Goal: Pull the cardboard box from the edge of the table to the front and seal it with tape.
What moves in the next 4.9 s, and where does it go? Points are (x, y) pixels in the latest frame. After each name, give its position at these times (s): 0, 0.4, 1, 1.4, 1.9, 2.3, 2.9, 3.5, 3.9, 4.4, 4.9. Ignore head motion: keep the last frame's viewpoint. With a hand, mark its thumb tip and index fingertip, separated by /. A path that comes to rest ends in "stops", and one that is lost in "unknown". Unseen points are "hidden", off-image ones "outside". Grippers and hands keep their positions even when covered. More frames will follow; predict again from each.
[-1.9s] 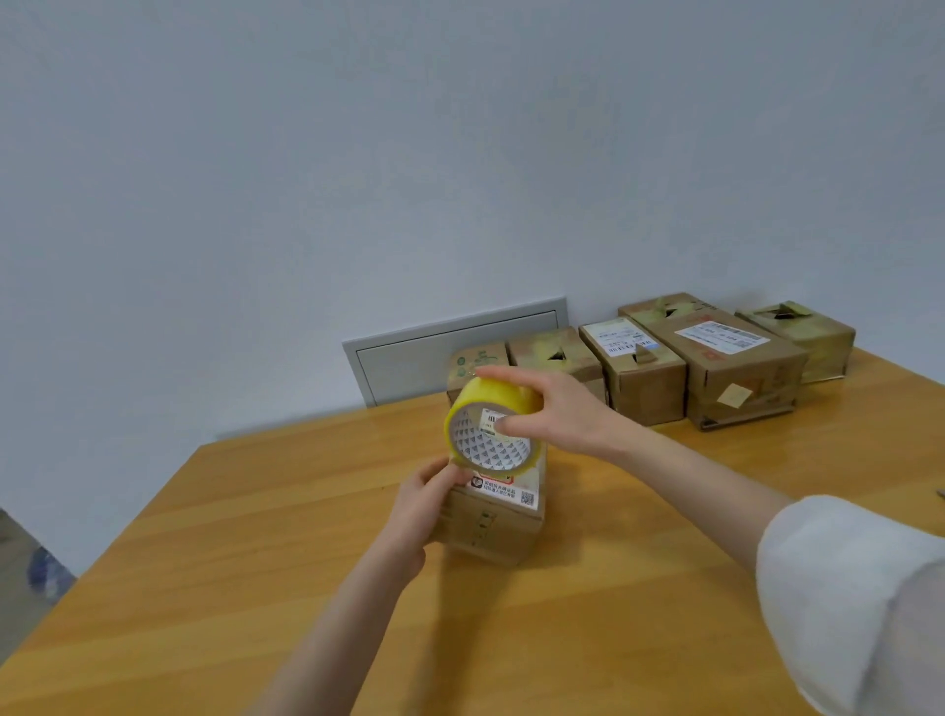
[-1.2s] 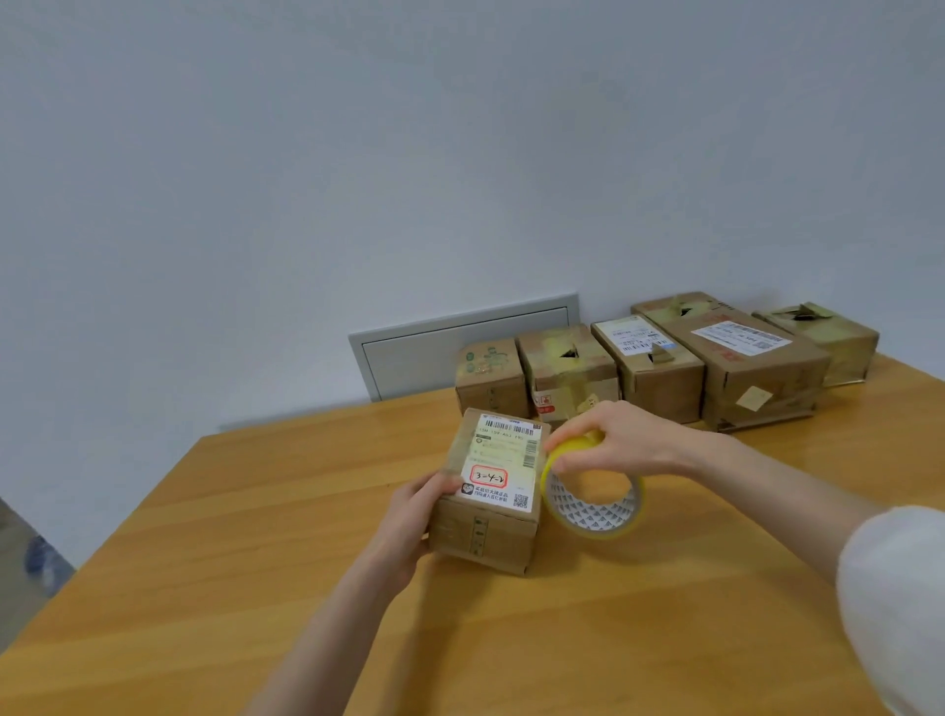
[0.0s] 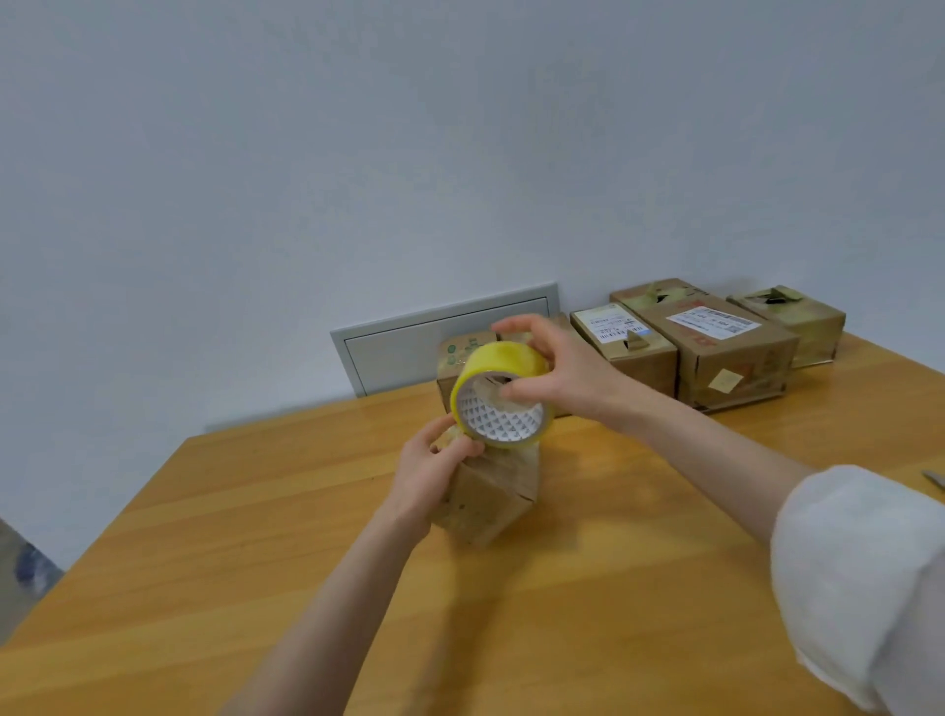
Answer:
small cardboard box with shipping label: (487, 487) (465, 474) (462, 473) (456, 478) (481, 465) (476, 493) (466, 476) (467, 484) (465, 485) (445, 499) (441, 503)
yellow tape roll: (501, 394) (573, 442) (540, 475) (521, 480) (534, 422) (479, 420) (565, 460) (553, 491) (551, 486) (542, 479) (534, 492)
left hand: (481, 448)/(474, 419) (446, 455)/(448, 431) (476, 459)/(453, 405) (468, 470)/(466, 424) (493, 446)/(462, 422) (441, 461)/(453, 470) (424, 469)/(435, 476) (478, 475)/(441, 419) (499, 492)/(487, 410) (497, 511)/(463, 431) (496, 514)/(478, 425)
right hand: (501, 395)/(491, 336) (540, 433)/(509, 417) (496, 466)/(485, 440) (478, 468)/(470, 438) (502, 420)/(486, 347) (480, 413)/(453, 359) (526, 448)/(509, 429) (510, 485)/(494, 454) (511, 470)/(507, 433) (502, 444)/(521, 458) (496, 446)/(511, 459)

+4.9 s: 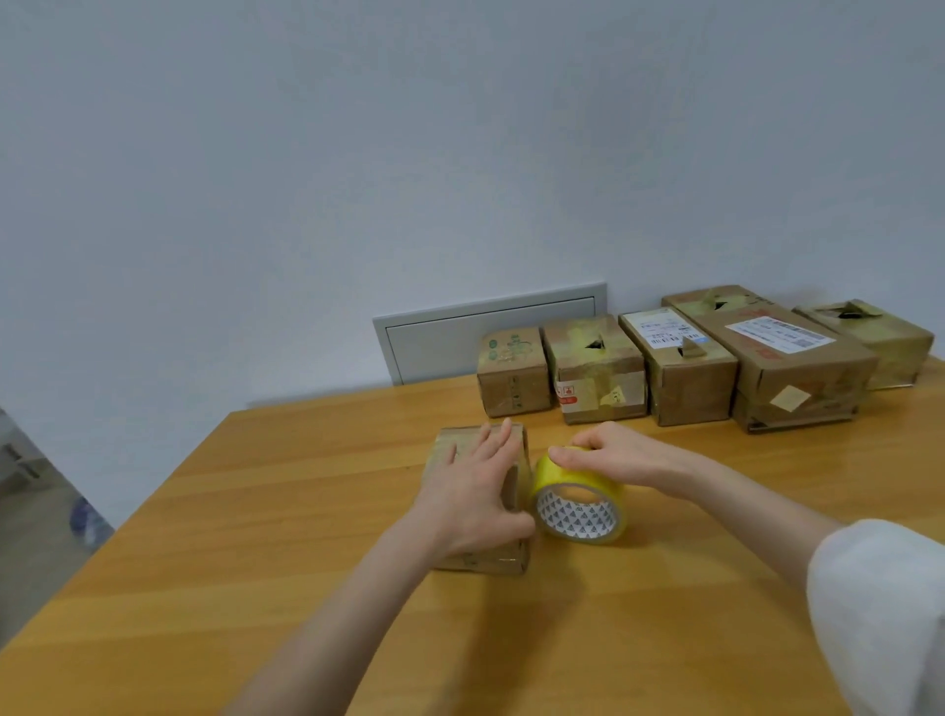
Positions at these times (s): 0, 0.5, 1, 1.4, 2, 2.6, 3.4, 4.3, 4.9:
small cardboard box with shipping label: (478, 499) (476, 497) (469, 496) (457, 491) stops
yellow tape roll: (577, 497) (634, 489) (665, 472) (640, 497) (636, 521) stops
metal utility knife: hidden hidden outside outside outside (822, 499) (564, 439) (546, 427) (545, 431)
left hand: (536, 517)/(522, 423) (530, 513)/(527, 431) (521, 508)/(526, 432) (545, 513)/(529, 429) (763, 491)/(771, 456) (880, 522)/(886, 485) (559, 428)/(567, 430) (535, 415)/(545, 416) (540, 423)/(552, 429)
right hand: (540, 447)/(553, 461) (580, 446)/(598, 446) (603, 447)/(618, 425) (580, 475)/(619, 479) (804, 479)/(791, 474) outside (563, 444)/(567, 436) (551, 457)/(529, 456) (554, 467)/(538, 466)

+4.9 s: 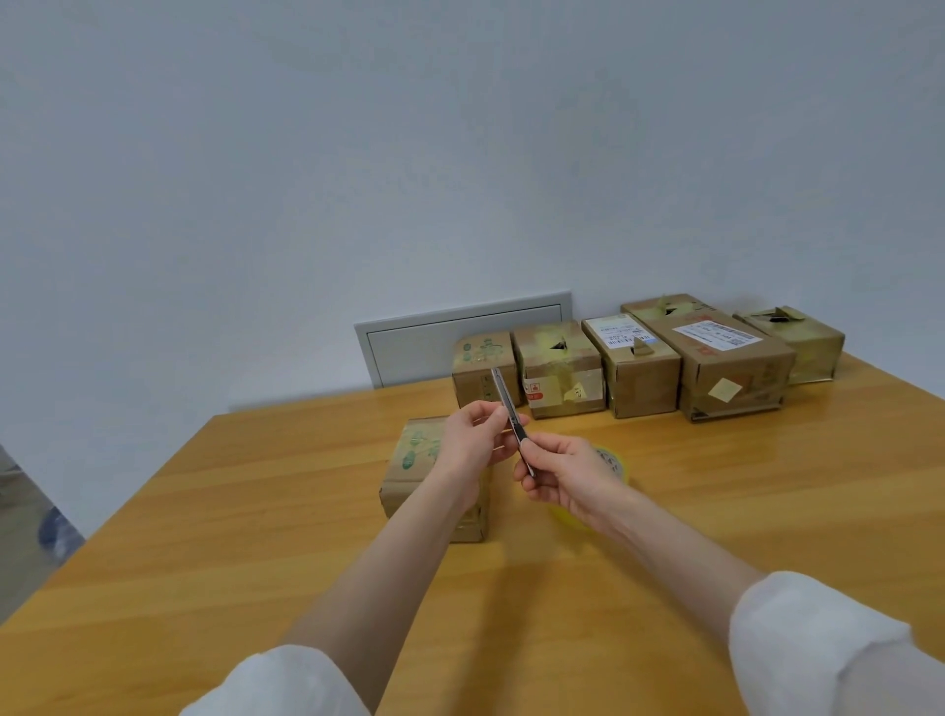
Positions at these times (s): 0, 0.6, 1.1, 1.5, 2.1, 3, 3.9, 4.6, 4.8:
yellow tape roll: (591, 489) (591, 489) (591, 489) (591, 489) (591, 465) (567, 467) stops
metal utility knife: (512, 422) (522, 418) (499, 404) (481, 455) (483, 470) (464, 486) (483, 481) (490, 477) (494, 477)
left hand: (504, 409)/(514, 413) (512, 411)/(523, 418) (491, 377)/(507, 382) (492, 433)/(486, 439) (487, 457)/(475, 453) (472, 474)/(465, 481) (485, 469)/(479, 483) stops
right hand: (516, 446)/(502, 446) (519, 409)/(518, 444) (516, 399)/(499, 427) (516, 474)/(549, 436) (551, 439)/(551, 426) (526, 441)/(530, 433) (526, 439)/(531, 441) stops

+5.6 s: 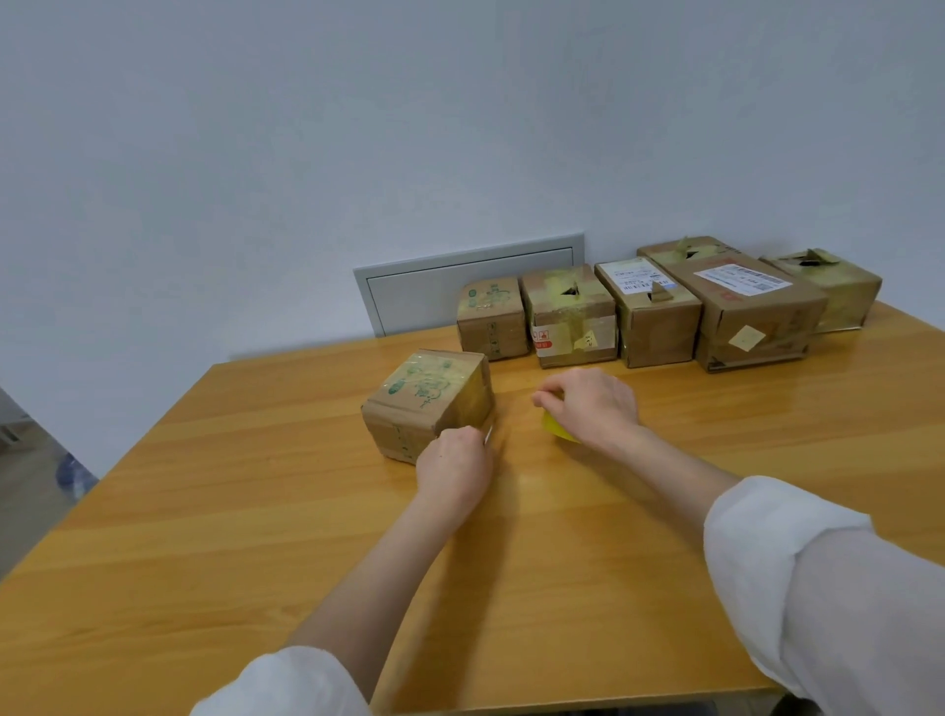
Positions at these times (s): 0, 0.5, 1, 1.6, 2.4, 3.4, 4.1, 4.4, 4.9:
small cardboard box with shipping label: (427, 406) (427, 406) (427, 406) (427, 406) (427, 406) (420, 402) (389, 357) (400, 361) (379, 355)
yellow tape roll: (571, 421) (592, 415) (604, 413) (607, 395) (665, 406) stops
metal utility knife: (486, 443) (525, 483) stops
left hand: (479, 440)/(476, 450) (545, 412)/(532, 405) (581, 372)/(575, 369) (584, 360)/(584, 364) (423, 346)/(436, 320) (389, 375)/(397, 386) (359, 355)/(393, 362) (363, 355)/(357, 349) (344, 344)/(345, 346)
right hand: (533, 384)/(533, 388) (567, 362)/(562, 370) (584, 361)/(576, 381) (588, 388)/(607, 348) (581, 367)/(571, 340) (448, 353)/(454, 364) (427, 355)/(442, 350) (418, 377)/(428, 369) (405, 370)/(419, 355)

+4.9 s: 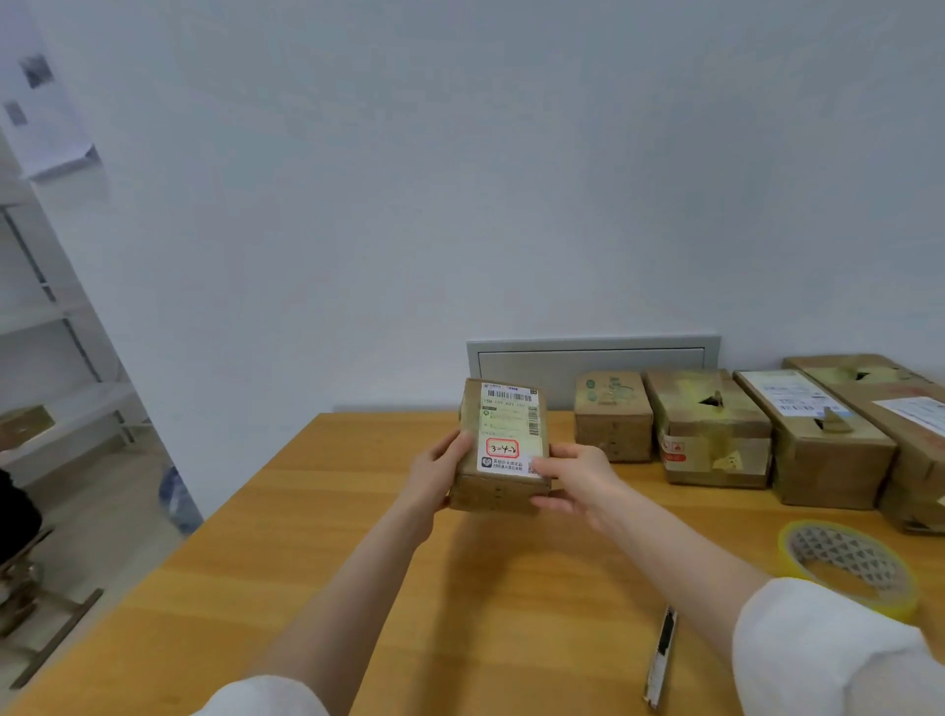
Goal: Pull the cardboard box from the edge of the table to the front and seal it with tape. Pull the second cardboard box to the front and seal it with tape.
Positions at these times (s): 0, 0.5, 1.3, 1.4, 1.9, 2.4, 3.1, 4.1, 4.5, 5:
small cardboard box with shipping label: (501, 446) (421, 421) (408, 429) stops
yellow tape roll: (845, 573) (845, 573) (845, 573) (845, 573) (813, 575) outside outside stops
metal utility knife: (661, 657) (661, 657) (661, 657) (661, 657) (697, 650) (904, 649) hidden outside stops
small cardboard box with green print: (613, 415) (613, 415) (613, 415) (613, 415) (613, 415) (613, 415) (611, 410) (625, 525) (627, 539) (624, 537)
left hand: (470, 430)/(464, 428) (389, 409)/(381, 413) (549, 450)/(548, 434) (591, 459)/(590, 444) (689, 631)/(672, 626) (879, 627)/(864, 636) (591, 414)/(566, 407) (595, 494)/(555, 460) (585, 506)/(569, 471) (654, 541)/(633, 482)
right hand: (527, 467)/(538, 449) (442, 431)/(449, 418) (583, 435)/(576, 427) (644, 437)/(635, 428) (783, 588)/(817, 579) (916, 579)/(943, 566) (611, 430)/(628, 392) (660, 564)/(688, 487) (660, 564)/(665, 488) (652, 563)/(652, 491)

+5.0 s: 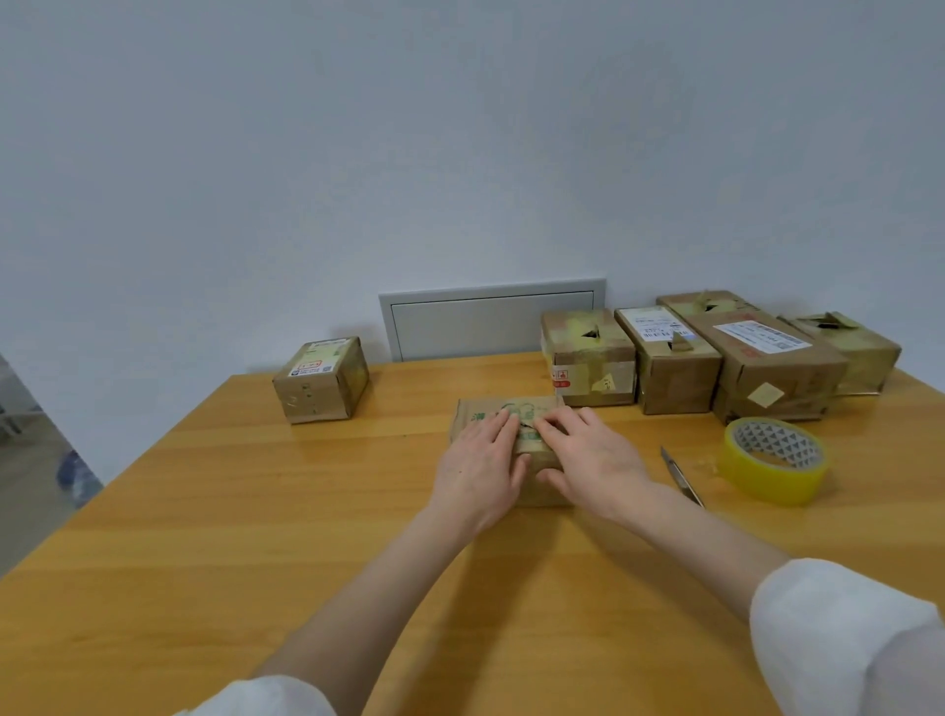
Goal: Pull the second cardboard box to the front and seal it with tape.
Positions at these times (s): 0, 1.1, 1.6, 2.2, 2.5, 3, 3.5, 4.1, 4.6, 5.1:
yellow tape roll: (772, 459) (772, 459) (772, 459) (772, 459) (772, 457) (609, 419) (593, 424) (568, 416) (575, 421) (554, 395)
small cardboard box with green print: (511, 449) (510, 449) (511, 448) (512, 451) (518, 452) (513, 450) (495, 474) (494, 481) (488, 478) (483, 482)
left hand: (528, 445)/(515, 400) (537, 457)/(529, 404) (541, 469)/(531, 397) (551, 435)/(553, 379) (562, 414)/(557, 371) (523, 464)/(507, 384) (518, 469)/(468, 401) (539, 506)/(472, 424) (533, 501)/(481, 423) (507, 339)/(506, 351)
right hand: (528, 463)/(530, 407) (530, 467)/(535, 400) (529, 489)/(536, 399) (685, 452)/(689, 411) (760, 462)/(743, 454) (608, 404)/(607, 388) (585, 388)/(587, 397) (561, 380)/(557, 389) (567, 384)/(561, 392) (537, 355)/(535, 366)

